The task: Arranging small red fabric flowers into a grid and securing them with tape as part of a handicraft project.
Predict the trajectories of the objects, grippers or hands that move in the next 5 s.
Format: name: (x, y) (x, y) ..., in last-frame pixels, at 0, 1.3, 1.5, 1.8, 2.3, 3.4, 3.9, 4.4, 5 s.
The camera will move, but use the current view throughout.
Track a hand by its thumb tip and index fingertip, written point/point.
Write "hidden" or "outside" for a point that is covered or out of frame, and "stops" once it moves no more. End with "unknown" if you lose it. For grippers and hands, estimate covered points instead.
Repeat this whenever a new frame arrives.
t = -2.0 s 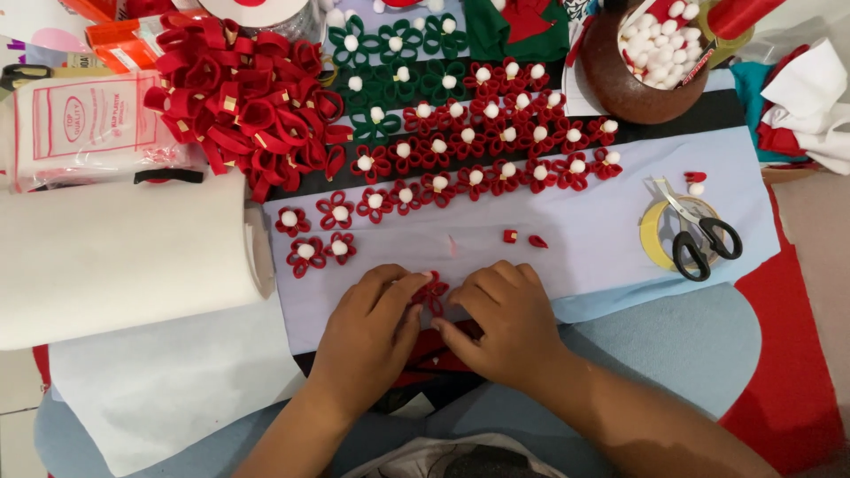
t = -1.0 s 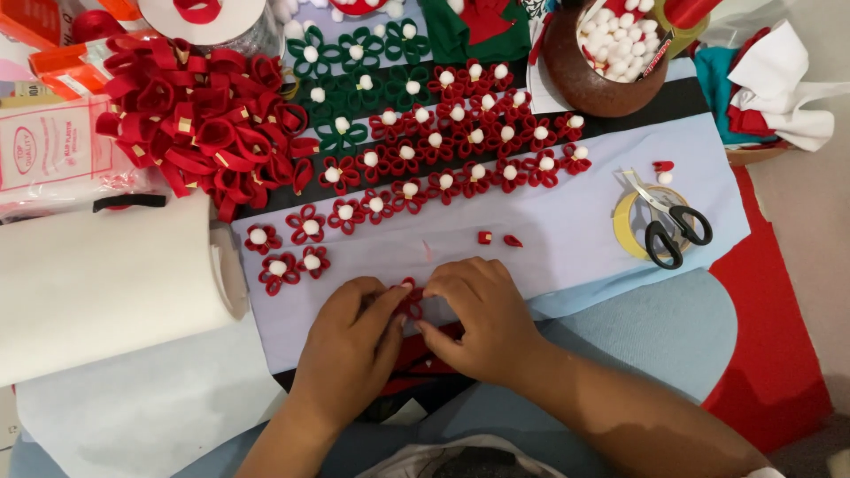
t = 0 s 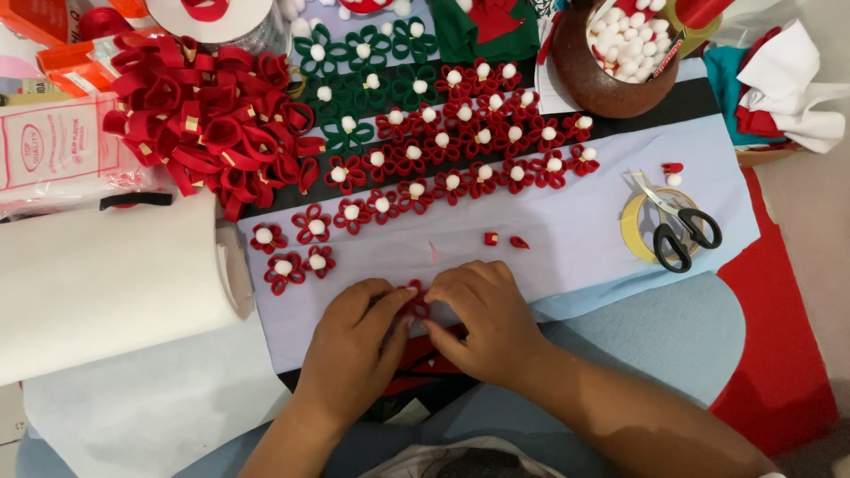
left hand: (405, 326)/(411, 291) (398, 324)/(407, 273) (398, 324)/(406, 273) (398, 323)/(407, 275) (388, 308)/(393, 269) (397, 303)/(399, 264) (402, 325)/(405, 269) (402, 322)/(403, 270) (402, 328)/(406, 276)
right hand: (430, 323)/(429, 299) (441, 321)/(420, 281) (436, 321)/(415, 282) (433, 319)/(414, 284) (439, 300)/(417, 280) (433, 307)/(407, 275) (437, 322)/(410, 287) (435, 320)/(408, 287) (425, 329)/(409, 282)

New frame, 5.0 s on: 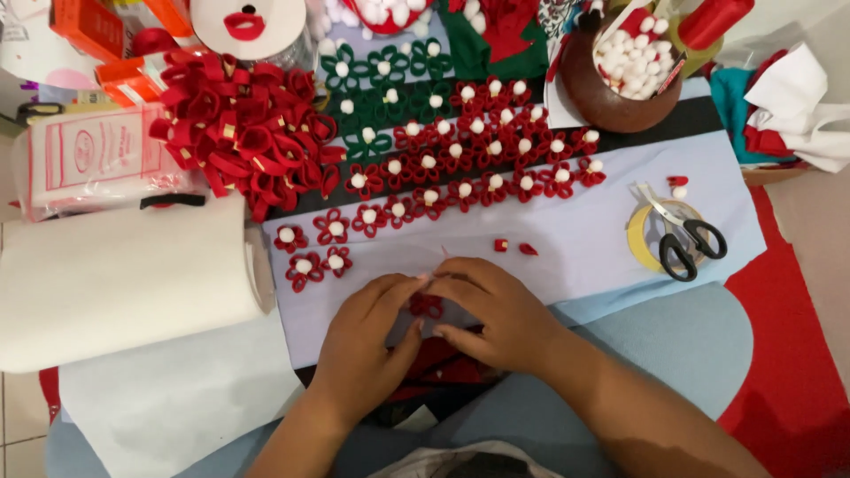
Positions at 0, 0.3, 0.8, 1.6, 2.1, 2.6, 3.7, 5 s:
black-handled scissors: (680, 230) (680, 230) (680, 230) (680, 230) (680, 230) (685, 226) (545, 353) (708, 246)
small piece of yellow tape: hidden hidden hidden hidden hidden hidden (488, 346) (486, 314)
left hand: (420, 330)/(425, 280) (413, 332)/(426, 287) (400, 330)/(420, 300) (433, 360)/(447, 325) (491, 383)/(511, 381) (481, 364)/(505, 353) (471, 350)/(493, 351) (465, 362)/(486, 316)
right hand: (441, 333)/(427, 287) (465, 305)/(462, 274) (644, 73)/(656, 61) (620, 178)/(622, 160) (491, 410)/(483, 365) (686, 261)/(709, 215) (560, 369)/(549, 327) (595, 290)/(584, 279)

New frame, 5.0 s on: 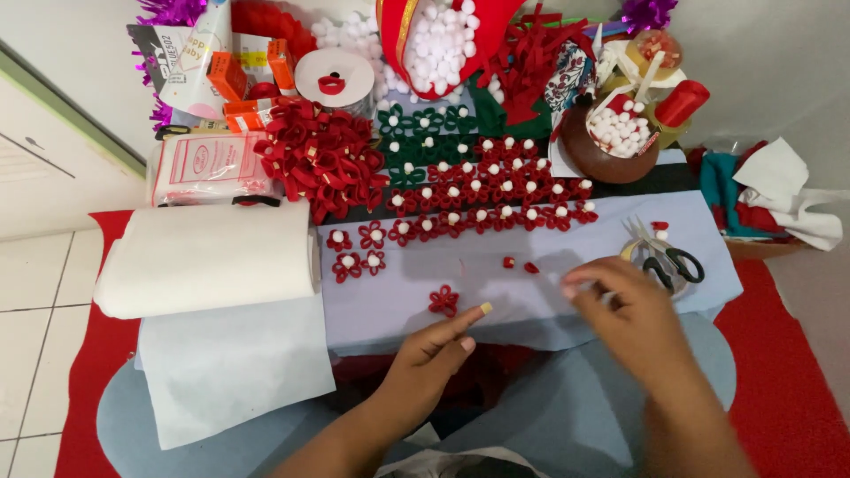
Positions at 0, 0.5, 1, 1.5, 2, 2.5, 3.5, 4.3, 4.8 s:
small white pom-pom: hidden hidden hidden hidden hidden (456, 323) (451, 312) (439, 309) (449, 314)
small piece of yellow tape: (486, 308) (491, 308) (504, 301) (460, 321) hidden hidden hidden hidden hidden
left hand: (467, 344)/(487, 313) (468, 349)/(488, 312) (424, 326)/(443, 276) (445, 324)/(436, 316) (446, 321)/(433, 313) (444, 328)/(446, 297) (444, 327)/(438, 300) (438, 314)/(424, 302) (447, 325)/(429, 297)
right hand: (571, 291)/(564, 285) (492, 315)/(494, 302) (505, 309)/(509, 298) (464, 333)/(469, 322) (458, 334)/(464, 324) (463, 326)/(468, 316) (461, 324)/(460, 307) (464, 337)/(447, 302) (454, 332)/(462, 321)

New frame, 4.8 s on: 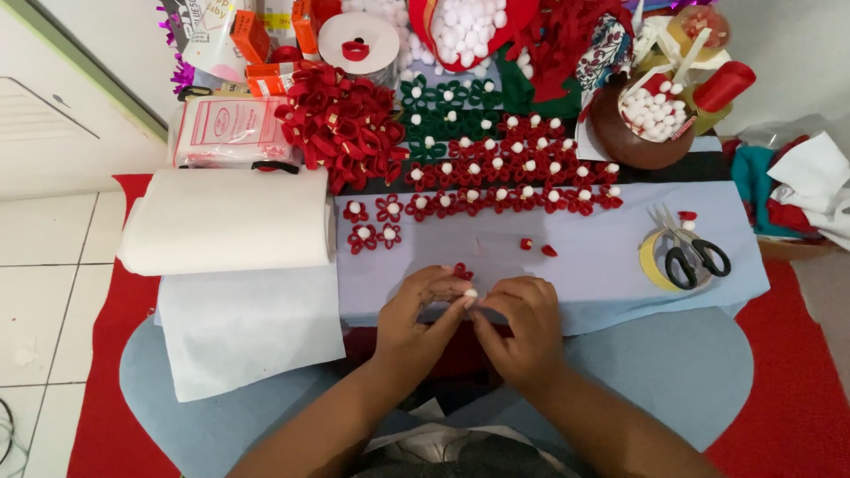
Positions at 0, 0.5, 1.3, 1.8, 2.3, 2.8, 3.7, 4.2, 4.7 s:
small white pom-pom: (470, 295) (479, 291) (475, 273) (462, 274) stops
left hand: (468, 305)/(451, 275) (459, 294)/(459, 264) (440, 270)/(443, 258) (444, 278)/(450, 254) (441, 276)/(458, 271) (452, 280)/(455, 265) (453, 280)/(455, 254) (447, 281)/(456, 260) (441, 281)/(452, 256)
right hand: (474, 314)/(483, 302) (479, 293)/(486, 285) (479, 273)/(480, 271) (468, 275)/(469, 272) (470, 279)/(470, 276) (470, 276)/(470, 275) (469, 275)/(472, 272) (466, 278)/(469, 273) (495, 261)/(486, 252)

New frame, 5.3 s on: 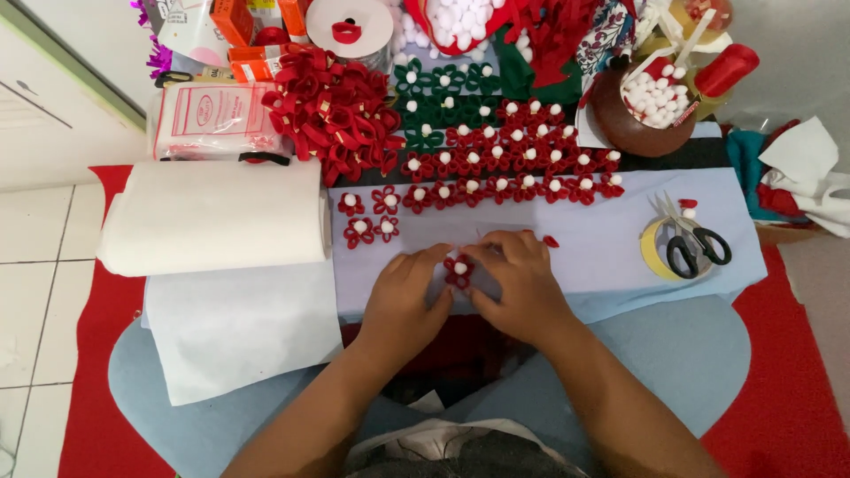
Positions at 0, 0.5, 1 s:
left hand: (449, 282)/(451, 246) (417, 280)/(440, 277) (434, 285)/(441, 297)
right hand: (471, 290)/(466, 252) (458, 299)/(444, 270) (471, 279)/(462, 265)

